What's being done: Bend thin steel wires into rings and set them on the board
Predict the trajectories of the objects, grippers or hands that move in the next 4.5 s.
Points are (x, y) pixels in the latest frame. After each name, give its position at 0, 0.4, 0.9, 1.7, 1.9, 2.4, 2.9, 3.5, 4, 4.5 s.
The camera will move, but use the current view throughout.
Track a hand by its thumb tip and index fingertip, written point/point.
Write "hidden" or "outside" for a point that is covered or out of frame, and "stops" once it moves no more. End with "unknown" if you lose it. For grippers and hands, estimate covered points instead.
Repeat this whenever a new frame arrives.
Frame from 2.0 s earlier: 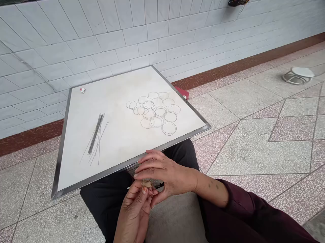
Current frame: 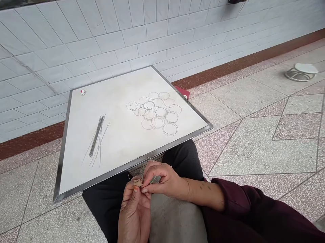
thin curved steel wire: (141, 169) (140, 167) (139, 165) (137, 166) (135, 166) (135, 167) (136, 168) (140, 175) (143, 178) (145, 179)
small tan pad: (137, 182) (136, 180) (133, 180) (129, 184) (127, 184) (127, 182) (128, 183) (130, 186) (132, 186) (134, 188)
left hand: (135, 185)/(135, 184) (135, 182)/(134, 183) (134, 181)/(133, 183) (129, 184)/(127, 185) (127, 184)/(125, 184) (128, 183)/(123, 182) (129, 183)/(124, 182) (132, 185)/(128, 185) (133, 186)/(131, 187) (135, 187)/(133, 188)
right hand: (142, 195)/(146, 189) (145, 190)/(145, 188) (145, 187)/(146, 186) (148, 184)/(151, 182) (148, 180)/(150, 178) (150, 180)/(150, 180) (151, 174)/(152, 178) (151, 173)/(152, 175) (154, 175)/(156, 174) (153, 172)/(154, 171)

